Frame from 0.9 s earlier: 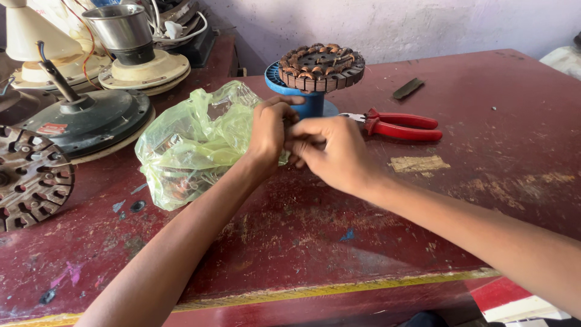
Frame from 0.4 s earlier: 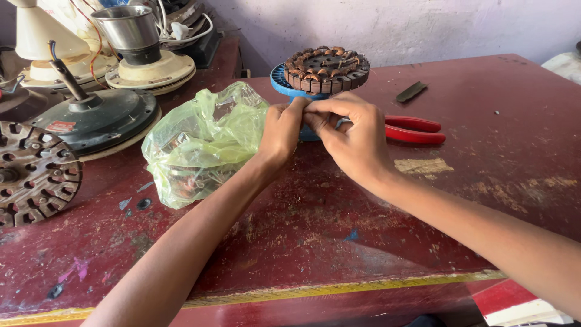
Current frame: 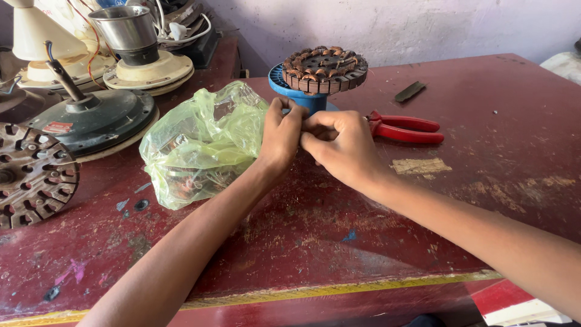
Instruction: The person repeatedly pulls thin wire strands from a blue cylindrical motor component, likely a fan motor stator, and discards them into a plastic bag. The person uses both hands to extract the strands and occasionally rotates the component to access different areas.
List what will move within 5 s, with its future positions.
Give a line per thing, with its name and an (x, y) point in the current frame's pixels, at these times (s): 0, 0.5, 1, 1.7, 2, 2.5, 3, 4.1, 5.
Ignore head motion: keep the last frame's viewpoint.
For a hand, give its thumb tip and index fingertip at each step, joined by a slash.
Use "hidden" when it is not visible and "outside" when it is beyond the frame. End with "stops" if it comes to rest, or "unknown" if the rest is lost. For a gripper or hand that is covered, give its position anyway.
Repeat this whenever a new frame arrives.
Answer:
thin copper wire strands: (302, 130) (297, 138) (299, 130) (305, 134) (311, 141) (325, 130) (334, 125) (320, 122) (319, 121)
left hand: (299, 105)/(304, 110) (276, 90)/(301, 110) (289, 107)/(306, 110) (299, 101)/(314, 123) (302, 99)/(312, 132) (313, 95)/(319, 130) (332, 118)/(341, 139) (313, 116)/(315, 140) (325, 128)/(319, 148)
right hand: (304, 136)/(300, 138) (303, 153)/(295, 126) (306, 141)/(306, 130) (317, 150)/(316, 150) (312, 147)/(317, 138) (335, 105)/(330, 115) (338, 90)/(316, 106) (328, 106)/(326, 121) (320, 105)/(313, 120)

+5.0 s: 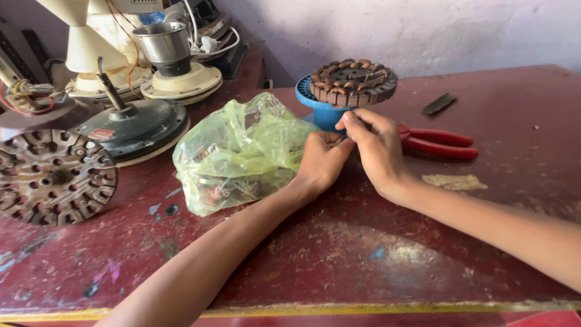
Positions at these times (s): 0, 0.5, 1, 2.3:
left hand: (351, 139)/(344, 160) (359, 138)/(363, 153) (360, 140)/(369, 152) (360, 142)/(355, 165)
right hand: (347, 116)/(340, 131) (355, 110)/(349, 127) (352, 108)/(342, 118) (349, 119)/(343, 110)

